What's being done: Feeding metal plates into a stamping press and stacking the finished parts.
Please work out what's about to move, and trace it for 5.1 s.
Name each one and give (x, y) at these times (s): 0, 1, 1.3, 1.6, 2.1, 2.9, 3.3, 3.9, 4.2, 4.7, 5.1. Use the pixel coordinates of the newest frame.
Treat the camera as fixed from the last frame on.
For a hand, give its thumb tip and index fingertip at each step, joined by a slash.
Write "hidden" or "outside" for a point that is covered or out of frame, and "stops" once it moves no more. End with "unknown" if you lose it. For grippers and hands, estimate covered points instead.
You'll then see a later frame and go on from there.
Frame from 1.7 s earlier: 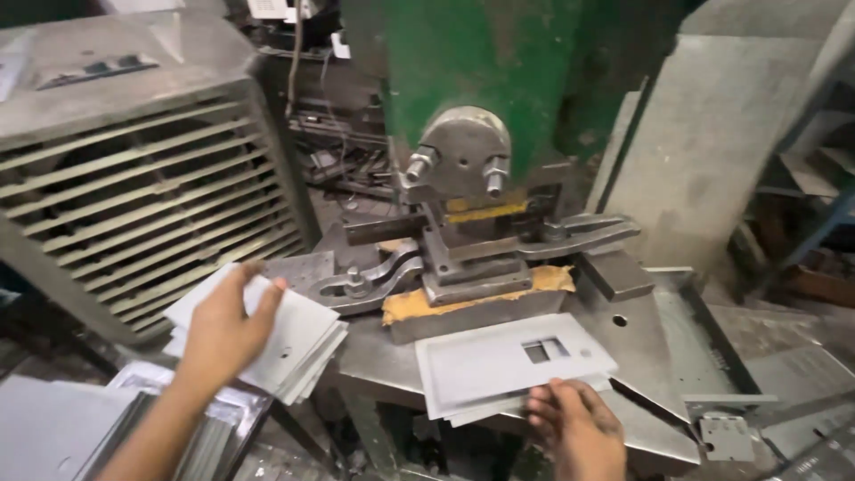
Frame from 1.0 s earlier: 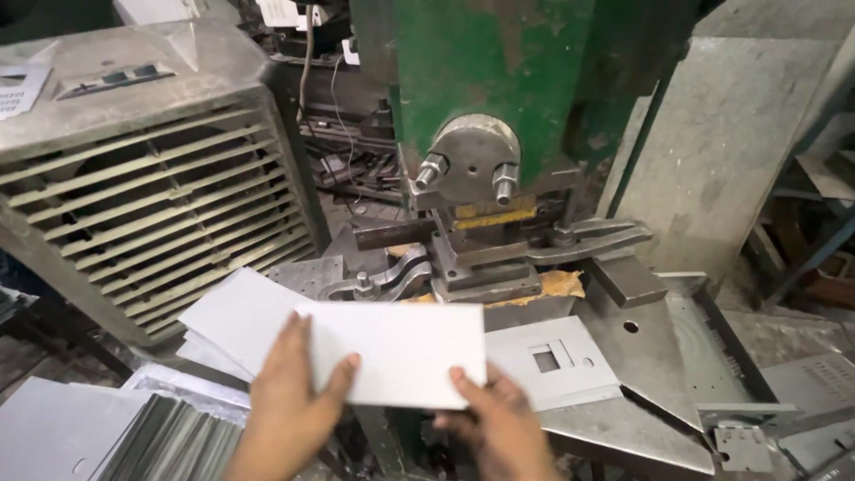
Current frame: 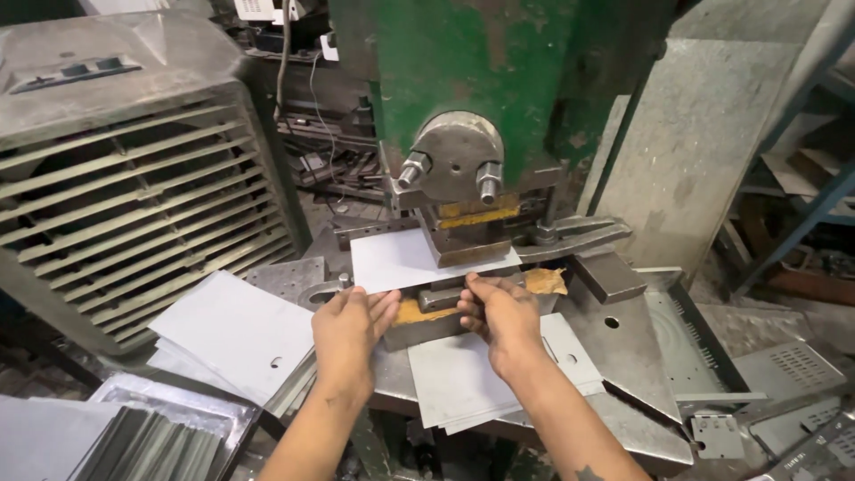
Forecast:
grey metal plate: (425, 261) (428, 260) (428, 258) (431, 268) (498, 358) (492, 377) (492, 377) (492, 377) (492, 377) (492, 377) hidden
grey metal plate: (238, 334) (238, 334) (238, 334) (238, 334) (239, 339) (425, 311) (419, 261) (423, 257) (424, 259) (425, 255) (514, 357)
left hand: (357, 289)/(370, 287) (361, 292)/(372, 290) (366, 288)/(376, 288) (379, 298)/(387, 304) (243, 305)/(241, 285) (335, 338)/(323, 328) (351, 300)/(361, 296) (354, 297)/(364, 293) (352, 302)/(361, 295) (358, 287)/(368, 290) (327, 338)/(310, 318)
right hand: (474, 277)/(472, 282) (476, 279)/(474, 285) (477, 285)/(474, 288) (480, 293)/(475, 299) (525, 377)/(518, 393) (492, 331)/(482, 333) (485, 278)/(480, 283) (485, 277)/(485, 290) (485, 276)/(485, 291) (485, 287)/(476, 297) (539, 387)/(535, 380)

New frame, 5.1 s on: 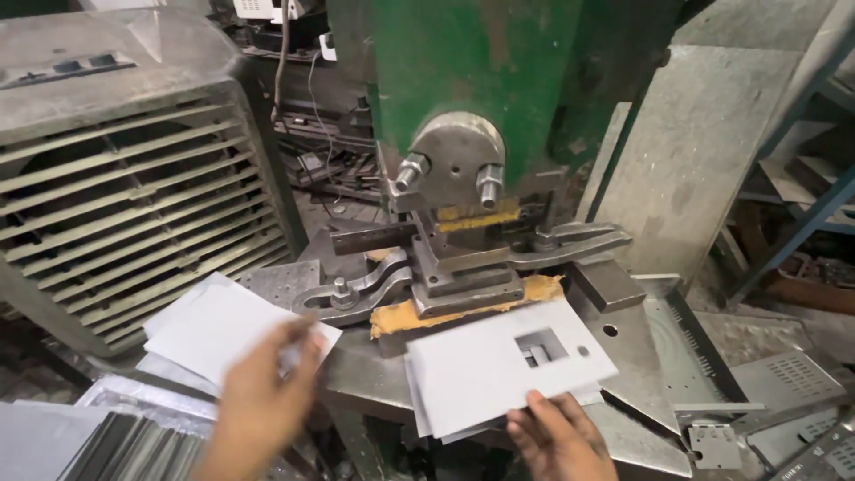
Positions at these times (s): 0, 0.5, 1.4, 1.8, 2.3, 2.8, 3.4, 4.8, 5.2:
grey metal plate: (510, 363) (495, 378) (495, 378) (495, 378) (495, 378) (495, 378) hidden hidden hidden
grey metal plate: (230, 331) (304, 376) (413, 269) (415, 268) (416, 267) (417, 270) (502, 380) (493, 399) (493, 399)
grey metal plate: hidden (236, 343) (236, 343) (236, 343) (236, 343) (236, 343) (260, 352) (430, 338) (413, 294)
left hand: (323, 341)/(306, 321) (360, 362)/(311, 334) (367, 306)/(350, 289) (385, 318)/(357, 287) (388, 325)/(345, 292) (397, 324)/(357, 288) (224, 321)/(198, 299) (351, 368)/(368, 365) (378, 344)/(358, 322)
right hand: (534, 392)/(531, 384) (403, 415)/(394, 421) (476, 282)/(470, 289) (482, 282)/(479, 291) (482, 281)/(478, 293) (467, 278)/(459, 284) (531, 406)/(527, 426) (483, 362)/(476, 363) (473, 310)/(471, 320)

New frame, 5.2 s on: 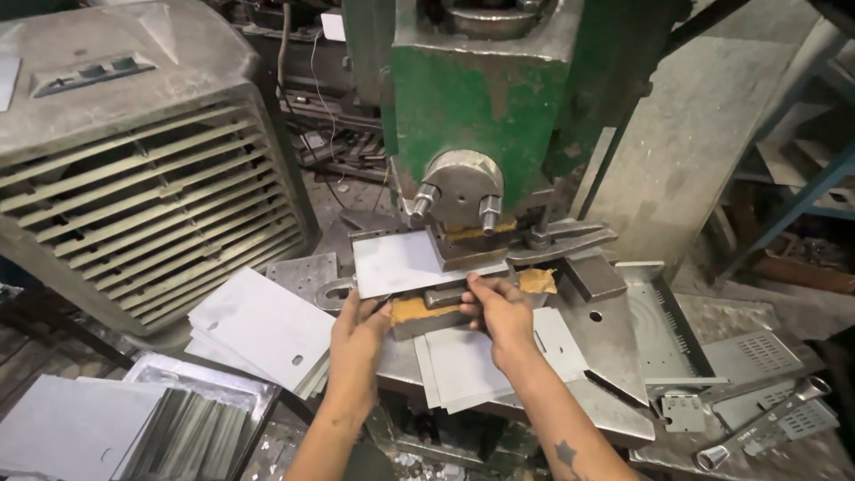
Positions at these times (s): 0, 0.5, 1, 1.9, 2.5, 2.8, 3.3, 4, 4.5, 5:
grey metal plate: (419, 262) (428, 258) (432, 259) (514, 352) (510, 368) stops
grey metal plate: (265, 327) (265, 327) (265, 327) (274, 325) (413, 317) (425, 268) (424, 255) (426, 259) (437, 267) (458, 306)
left hand: (384, 310)/(364, 290) (401, 320)/(365, 291) (398, 312)/(369, 289) (293, 313)/(260, 282) (347, 339)/(327, 331) (370, 303)/(384, 303) (373, 288)/(388, 287) (372, 288)/(380, 289) (382, 296)/(387, 292) (405, 326)/(408, 328)
right hand: (475, 277)/(473, 286) (482, 277)/(482, 289) (482, 278)/(480, 288) (523, 379)/(521, 401) (473, 328)/(464, 329) (489, 284)/(483, 285) (476, 270)/(475, 281) (476, 270)/(474, 282) (481, 279)/(477, 287) (490, 316)/(483, 324)

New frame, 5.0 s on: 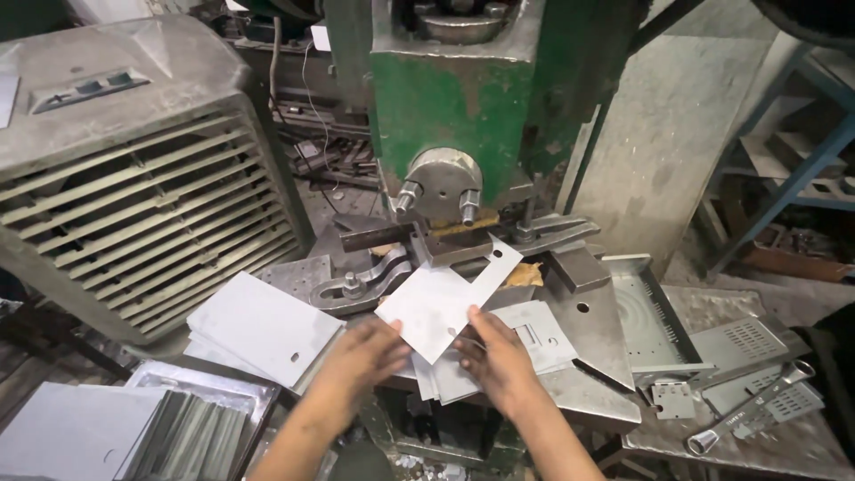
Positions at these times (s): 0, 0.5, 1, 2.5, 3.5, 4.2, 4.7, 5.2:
grey metal plate: (441, 302) (483, 338) (471, 346) (471, 346) (471, 346) (471, 346) (471, 346) hidden
grey metal plate: (265, 327) (260, 326) (313, 362) (393, 255) (402, 246) (410, 251) (436, 297) (478, 327)
left hand: (392, 325)/(396, 328) (296, 304)/(266, 281) (395, 420)/(367, 351) (346, 293)/(358, 291) (354, 289)/(366, 290) (362, 284)/(369, 282) (407, 358)/(417, 351) (316, 368)/(274, 318)
right hand: (476, 312)/(470, 321) (483, 358)/(478, 378) (401, 389)/(383, 389) (451, 271)/(453, 286) (458, 268)/(461, 284) (458, 272)/(455, 277) (474, 319)/(473, 321) (482, 364)/(481, 377)

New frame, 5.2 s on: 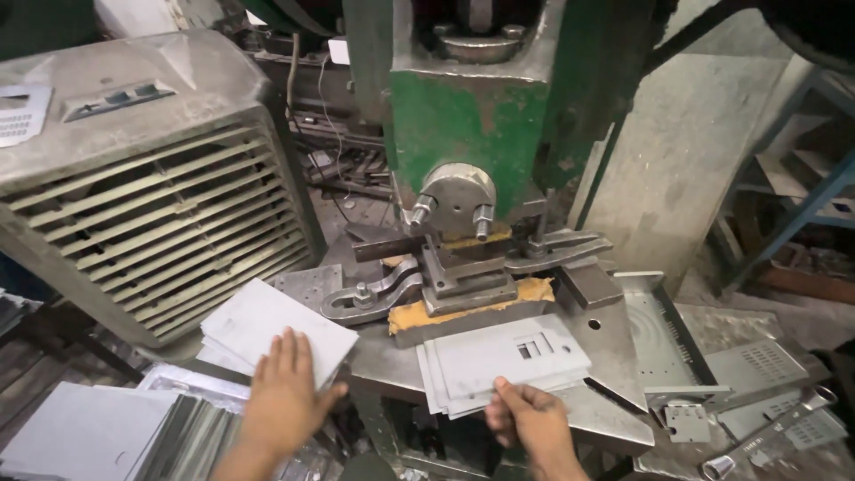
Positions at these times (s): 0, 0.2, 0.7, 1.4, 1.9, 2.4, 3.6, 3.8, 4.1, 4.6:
grey metal plate: (278, 330) (322, 348) (416, 335) (423, 269) (429, 269) (430, 270) (504, 359) stops
grey metal plate: hidden (267, 322) (267, 322) (267, 322) (267, 322) (267, 322) (273, 326) (274, 332) (278, 332) (299, 305)
left hand: (338, 380)/(300, 328) (355, 413)/(341, 349) (385, 368)/(335, 332) (367, 303)/(376, 304) (372, 305)/(381, 304) (375, 301)/(385, 301) (342, 384)/(330, 343) (331, 387)/(318, 349) (340, 373)/(320, 337) (303, 341)/(303, 313)
right hand: (502, 386)/(501, 399) (484, 402)/(479, 422) (483, 350)/(475, 339) (483, 288)/(485, 297) (486, 289)/(489, 300) (487, 290)/(489, 301) (453, 400)/(448, 416) (428, 410)/(422, 427) (429, 417)/(423, 434) (431, 426)/(424, 444)

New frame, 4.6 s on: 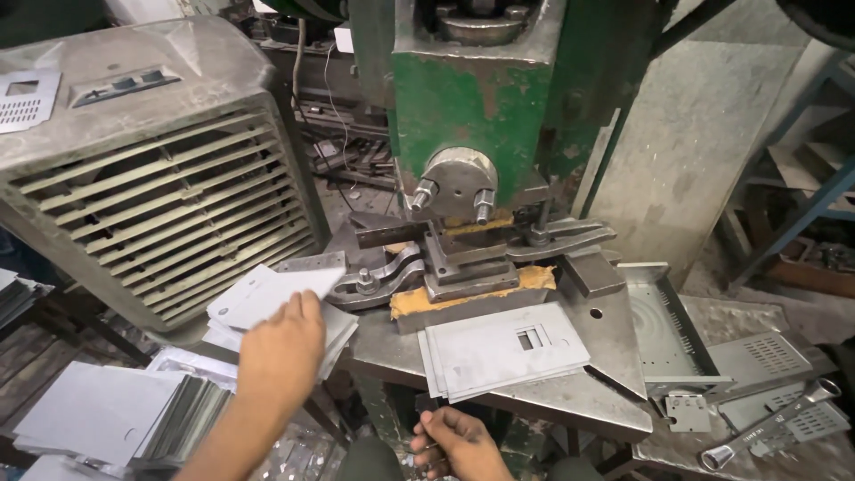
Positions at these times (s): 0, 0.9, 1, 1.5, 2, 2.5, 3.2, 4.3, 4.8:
grey metal plate: (294, 290) (333, 347) (336, 346) (304, 335) (251, 321) (441, 280) (430, 261) (427, 255) (496, 345)
left hand: (301, 329)/(301, 301) (398, 407)/(386, 353) (351, 375)/(309, 345) (227, 352)/(237, 359) (173, 348)/(191, 353) (375, 297)/(387, 302) (395, 305)/(371, 284) (379, 273)/(379, 274) (277, 356)/(221, 343)
right hand: (429, 413)/(422, 430) (403, 381)/(397, 365) (393, 367)/(390, 354) (424, 289)/(409, 285) (447, 364)/(430, 370) (471, 299)/(467, 302) (476, 276)/(472, 283) (472, 277)/(469, 284) (521, 362)/(515, 358)

